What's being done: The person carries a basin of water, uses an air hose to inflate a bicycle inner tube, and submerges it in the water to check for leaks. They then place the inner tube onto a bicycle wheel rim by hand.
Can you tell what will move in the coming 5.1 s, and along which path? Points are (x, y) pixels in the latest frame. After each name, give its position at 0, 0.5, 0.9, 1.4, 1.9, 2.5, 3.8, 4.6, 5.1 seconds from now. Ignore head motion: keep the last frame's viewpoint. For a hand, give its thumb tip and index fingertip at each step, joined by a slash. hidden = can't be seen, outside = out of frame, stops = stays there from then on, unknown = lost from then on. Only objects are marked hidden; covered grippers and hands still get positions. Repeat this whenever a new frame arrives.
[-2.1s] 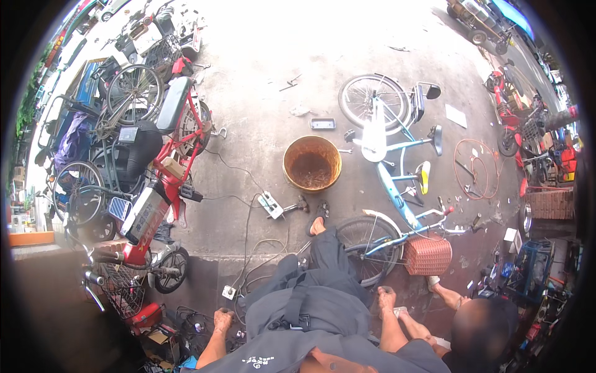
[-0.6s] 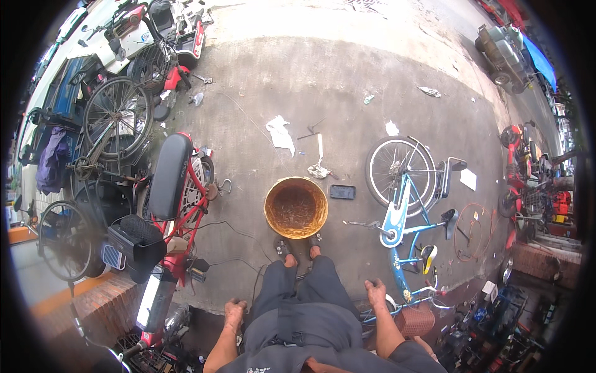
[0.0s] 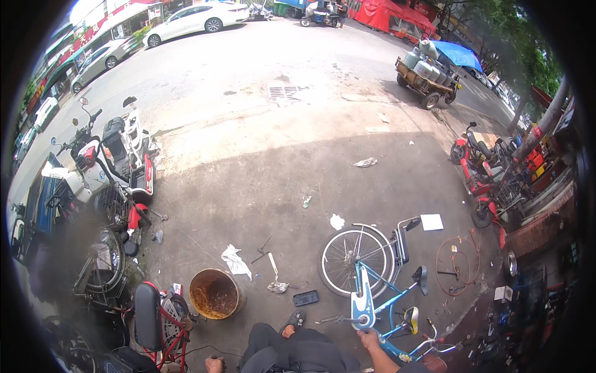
left hand: (221, 357)/(219, 357) (228, 279)/(225, 280) (281, 146)/(278, 147) (302, 153)/(302, 152) (356, 115)/(356, 115) (423, 141)/(421, 142) (508, 214)/(506, 215) (504, 215)/(503, 215) (513, 230)/(511, 230)
right hand: (357, 332)/(360, 332) (367, 287)/(367, 289) (349, 275)/(355, 284) (400, 195)/(399, 202) (395, 196)/(393, 198) (442, 206)/(441, 206) (512, 264)/(511, 265) (507, 268)/(503, 270) (516, 268)/(516, 268)

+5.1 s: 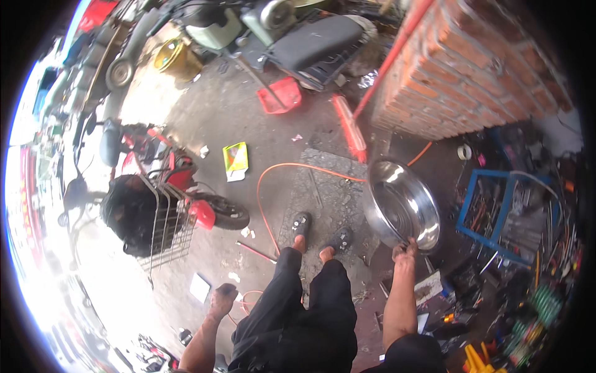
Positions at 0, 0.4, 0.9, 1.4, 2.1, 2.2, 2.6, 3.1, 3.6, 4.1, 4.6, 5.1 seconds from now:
shiny steel basin: (402, 205) (281, 270) (172, 324) (147, 326) (116, 301) (106, 284) (81, 232) (71, 185) (80, 124) (95, 76) (126, 24) outside
left hand: (237, 295)/(236, 291) (233, 314)/(242, 314) (202, 353)/(213, 351) (174, 348)/(176, 343) (133, 311)/(134, 311) (122, 296)/(124, 296) (94, 250)/(95, 250) (78, 200)/(79, 200) (78, 140)/(81, 139) (89, 87)/(91, 87) (116, 32)/(117, 32) outside
right hand: (410, 235)/(406, 242) (321, 299)/(330, 296) (191, 326)/(200, 323) (140, 302)/(149, 298) (137, 206)/(139, 206) (144, 201)/(146, 201) (134, 178)/(137, 176) (99, 141)/(102, 141) (115, 123)/(117, 123) (127, 66)/(129, 67) (133, 82)/(131, 81) (177, 9)/(179, 11)

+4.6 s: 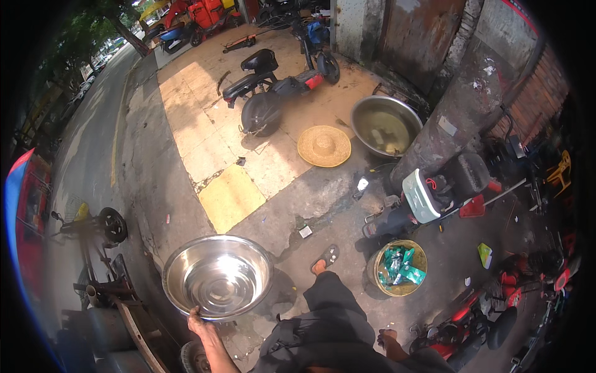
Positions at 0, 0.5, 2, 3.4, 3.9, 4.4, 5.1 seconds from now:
shiny steel basin: (217, 278) (233, 161) (366, 91) (384, 120) (370, 121) (371, 98) (334, 145)
left hand: (195, 309)/(196, 307) (203, 183)/(201, 184) (353, 84)/(353, 84) (370, 105)/(371, 106) (360, 97)/(361, 99) (360, 77)/(361, 79) (364, 118)/(365, 123)
right hand: (379, 329)/(381, 330) (373, 189)/(373, 192) (388, 162)/(388, 162) (397, 151)/(398, 157) (387, 157)/(385, 159) (376, 130)/(372, 129) (275, 163)/(281, 165)

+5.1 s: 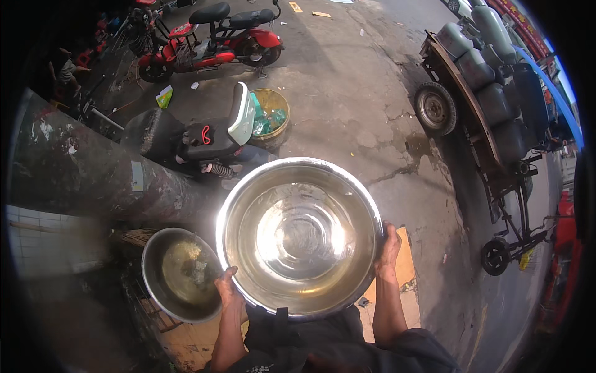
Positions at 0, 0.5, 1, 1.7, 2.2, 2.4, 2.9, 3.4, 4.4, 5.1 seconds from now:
shiny steel basin: (300, 237) (389, 107) (386, 33) outside outside outside outside outside (120, 14) (91, 31)
left hand: (233, 268)/(231, 265) (327, 108)/(323, 111) (344, 34)/(344, 38) outside outside outside outside outside (118, 19)/(119, 22) (80, 44)/(81, 46)
right hand: (388, 223)/(377, 226) (454, 121)/(445, 124) (435, 42)/(430, 46) outside outside outside outside outside (121, 9)/(121, 12) (99, 20)/(99, 22)

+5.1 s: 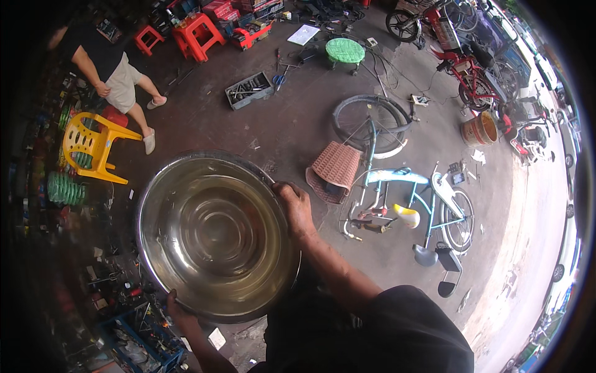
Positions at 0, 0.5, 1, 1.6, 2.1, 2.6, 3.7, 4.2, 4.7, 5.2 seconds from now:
shiny steel basin: (219, 235) (237, 86) (289, 80) (312, 85) stops
orange air hose with red nozzle: (345, 331) (345, 331) (345, 331) (345, 331) (345, 331) (345, 331) (345, 331) (345, 331) (321, 320) outside
left hand: (171, 292)/(176, 283) (173, 121)/(174, 125) (244, 85)/(244, 89) (282, 89)/(278, 91) (234, 100)/(237, 98) (208, 100)/(211, 99) (283, 266)/(279, 258) (271, 320)/(267, 314) (281, 310)/(279, 312) (291, 350)/(276, 351)
right hand: (280, 188)/(272, 187) (299, 73)/(295, 79) (326, 87)/(325, 95) (343, 94)/(345, 100) (225, 133)/(226, 139) (203, 122)/(207, 129) (242, 294)/(244, 294) (288, 338)/(287, 337) (291, 317)/(292, 317) outside

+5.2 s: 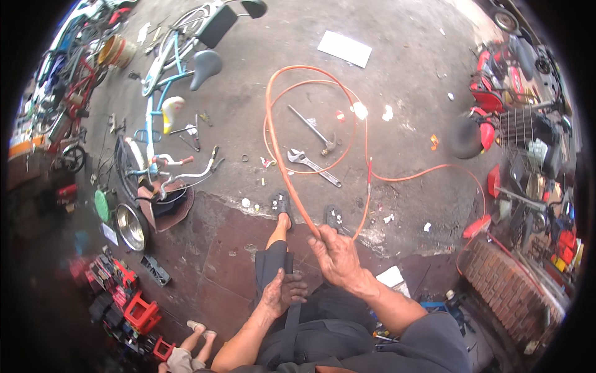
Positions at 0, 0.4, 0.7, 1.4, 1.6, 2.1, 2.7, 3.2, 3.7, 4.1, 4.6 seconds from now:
orange air hose with red nozzle: (312, 154) (209, 275) (184, 305) (166, 284) (149, 290) (119, 305) (121, 308) (87, 286) (81, 255) (110, 255) (135, 238)
left hand: (281, 269)/(301, 277) (255, 310)/(261, 310) (211, 324)/(210, 323) (165, 351)/(165, 349) (133, 326)/(135, 324) (116, 306)/(114, 298) (92, 290)/(93, 289) (76, 251)/(77, 245) (59, 241)/(60, 241) (72, 214)/(73, 211) (98, 195)/(100, 192)
right hand: (310, 240)/(313, 232) outside outside (174, 229)/(190, 230) (123, 265)/(127, 250) (105, 298)/(109, 296) (120, 291)/(126, 291) (101, 289)/(106, 291) (91, 276)/(94, 279) (123, 265)/(126, 266) (150, 245)/(157, 250)

